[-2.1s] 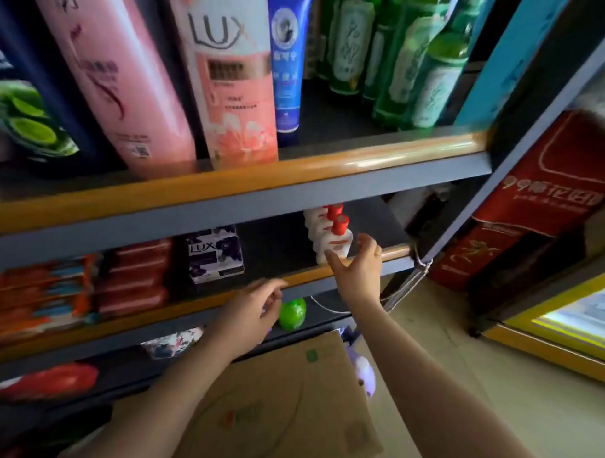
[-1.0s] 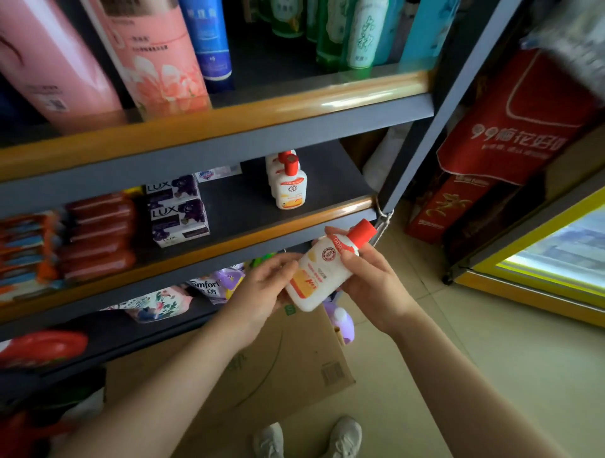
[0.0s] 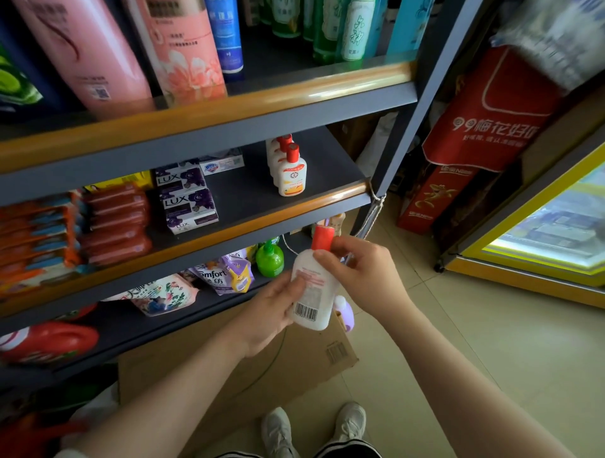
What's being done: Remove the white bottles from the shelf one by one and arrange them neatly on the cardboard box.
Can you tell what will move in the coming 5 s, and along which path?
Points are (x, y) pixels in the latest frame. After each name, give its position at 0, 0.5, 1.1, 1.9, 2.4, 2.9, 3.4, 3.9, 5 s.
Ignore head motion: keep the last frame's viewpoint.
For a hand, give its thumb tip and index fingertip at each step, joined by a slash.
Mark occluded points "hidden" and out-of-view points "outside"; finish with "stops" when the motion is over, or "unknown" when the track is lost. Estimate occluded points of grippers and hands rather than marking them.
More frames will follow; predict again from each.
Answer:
white bottle with red cap: (315, 284) (315, 291) (300, 291) stops
white bottle with red cap: (292, 173) (292, 173) (292, 173) (292, 173) (291, 176) (303, 204) (310, 222) (321, 243) (317, 298)
left hand: (305, 281)/(320, 273) (309, 281)/(320, 283) (265, 286)/(275, 280) (267, 240)/(273, 230) (268, 229)/(268, 218) (303, 218)/(285, 203) (293, 233)/(309, 232) (313, 237)/(333, 256) (284, 305)/(283, 298)
right hand: (316, 250)/(321, 255) (330, 255)/(315, 259) (303, 292)/(306, 286) (307, 171)/(315, 158) (289, 183)/(295, 173) (309, 200)/(296, 200) (317, 195)/(304, 200) (326, 217)/(321, 225) (315, 306)/(311, 297)

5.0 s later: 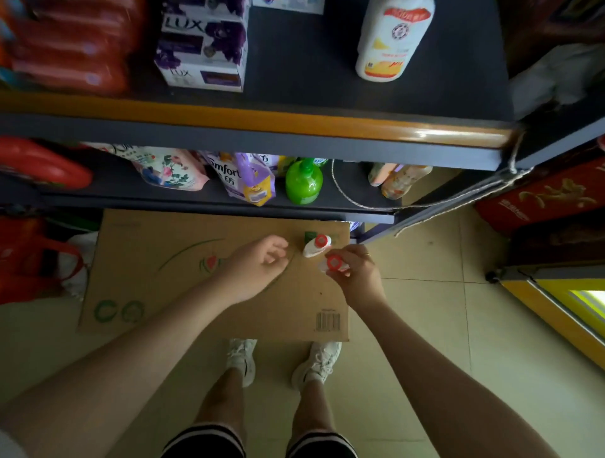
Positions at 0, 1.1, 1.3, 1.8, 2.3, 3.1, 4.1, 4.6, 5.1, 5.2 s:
white bottle with red cap: (336, 264) (331, 243) (331, 243) (331, 243) (331, 243) (331, 243) (331, 243) (326, 247) (330, 239) (329, 240)
white bottle with red cap: (392, 40) (392, 40) (392, 40) (396, 43) (370, 180) (369, 225) (316, 269) (309, 272) (317, 271) (317, 271)
left hand: (287, 256)/(291, 245) (300, 162)/(310, 101) (290, 167)/(299, 118) (286, 150)/(296, 115) (357, 197)/(351, 179) (357, 239)/(370, 252) (321, 278)/(317, 259) (309, 283)/(310, 266) (311, 252)/(305, 239) (288, 227)/(284, 228)
right hand: (328, 271)/(329, 256) (413, 136)/(419, 124) (411, 48)/(445, 7) (387, 37)/(405, 15) (399, 152)/(376, 153) (412, 175)/(395, 178) (314, 251)/(329, 256) (321, 240)/(345, 226) (330, 244)/(334, 226) (327, 246)/(331, 229)

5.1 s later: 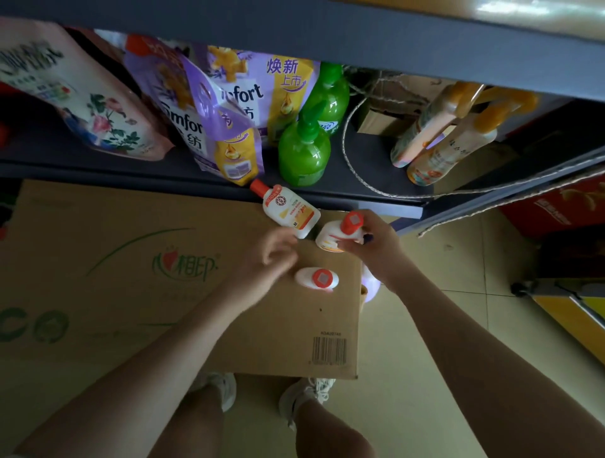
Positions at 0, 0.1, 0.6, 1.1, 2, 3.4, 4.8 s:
white bottle with red cap: (288, 209) (288, 209) (292, 207) (316, 226) (322, 232) stops
white bottle with red cap: (339, 233) (338, 235) (329, 250) (321, 257) stops
white bottle with red cap: outside outside outside outside outside (507, 65) hidden
left hand: (309, 252)/(302, 232) (278, 215)/(273, 217) (307, 201)/(269, 198) (313, 239)/(315, 217) (284, 85)/outside unknown
right hand: (337, 241)/(344, 217) (332, 245)/(339, 219) (330, 259)/(327, 236) (325, 268)/(326, 247) outside unknown

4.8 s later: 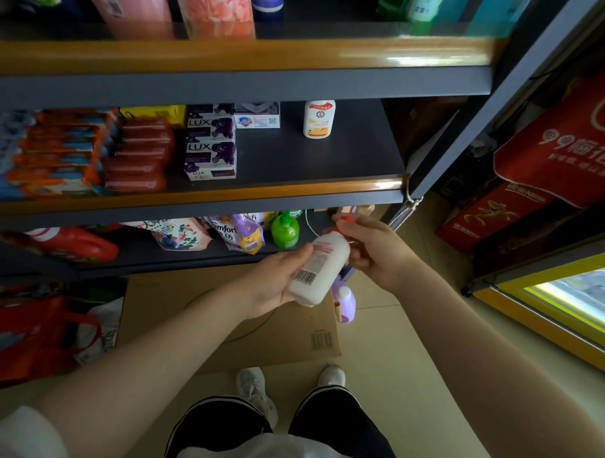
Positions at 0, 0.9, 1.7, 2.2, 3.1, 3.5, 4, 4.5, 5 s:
white bottle with red cap: (320, 265) (311, 304) (308, 311) stops
white bottle with red cap: (319, 118) (319, 118) (319, 118) (319, 118) (317, 194) (321, 221) (319, 245) (319, 250) (317, 242)
left hand: (315, 250)/(328, 259) (278, 285)/(282, 284) (286, 220)/(286, 193) (278, 220)/(268, 191) (305, 202)/(303, 182) (327, 227)/(317, 206) (327, 254)/(329, 242) (316, 240)/(333, 252) (282, 261)/(287, 257)
right hand: (337, 223)/(332, 223) (309, 300)/(311, 292) (323, 209)/(324, 210) (320, 134)/(340, 115) (317, 202)/(315, 201) (332, 213)/(320, 209) (316, 232)/(315, 226) (334, 216)/(325, 208) (322, 239)/(325, 233)

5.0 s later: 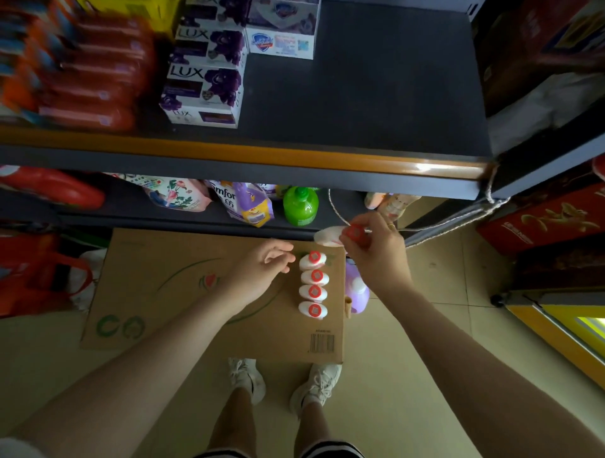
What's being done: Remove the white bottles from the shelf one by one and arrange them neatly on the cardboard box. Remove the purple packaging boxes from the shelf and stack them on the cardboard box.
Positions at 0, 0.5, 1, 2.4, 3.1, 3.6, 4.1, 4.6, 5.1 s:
white bottle with red cap: (338, 236) (311, 247) (308, 239) (279, 240) stops
purple LUX soap box: (202, 94) (202, 94) (202, 94) (200, 101) (210, 185) (230, 210) (234, 225) (235, 234) (240, 258)
left hand: (286, 254)/(294, 249) (271, 245)/(278, 242) (270, 236)/(280, 230) (169, 165)/(165, 130) (190, 190)/(192, 158) (200, 215)/(226, 197) (216, 200)/(226, 199) (214, 246)/(217, 198) (226, 277)/(226, 236)
right hand: (346, 234)/(352, 226) (324, 239)/(319, 238) (322, 233)/(320, 228) (202, 133)/(224, 73) (203, 221)/(232, 139) (224, 226)/(245, 189) (232, 250)/(245, 202) (252, 265)/(260, 233) (245, 278)/(257, 250)

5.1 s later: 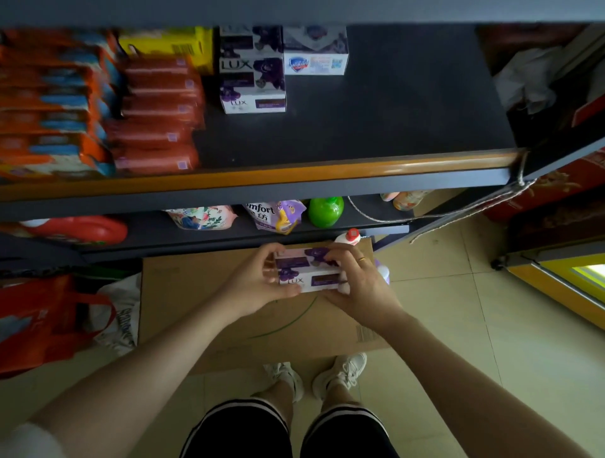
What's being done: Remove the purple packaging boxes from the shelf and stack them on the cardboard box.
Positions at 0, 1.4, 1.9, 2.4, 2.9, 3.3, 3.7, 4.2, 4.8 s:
purple LUX soap box: (252, 86) (246, 86) (269, 125) (265, 150) (299, 190) (300, 212) (311, 220) (291, 261) (311, 254)
left hand: (302, 289)/(293, 251) (230, 192)/(207, 144) (232, 202)/(219, 162) (285, 186)/(246, 135) (283, 210)/(269, 172) (290, 227)/(290, 208) (285, 209)/(307, 240) (282, 253)/(272, 254) (295, 245)/(295, 254)
right hand: (321, 287)/(324, 259) (274, 116)/(250, 78) (269, 147)/(269, 94) (271, 206)/(286, 138) (322, 204)/(324, 161) (308, 194)/(312, 167) (337, 181)/(333, 200) (340, 232)/(334, 237) (343, 232)/(340, 236)

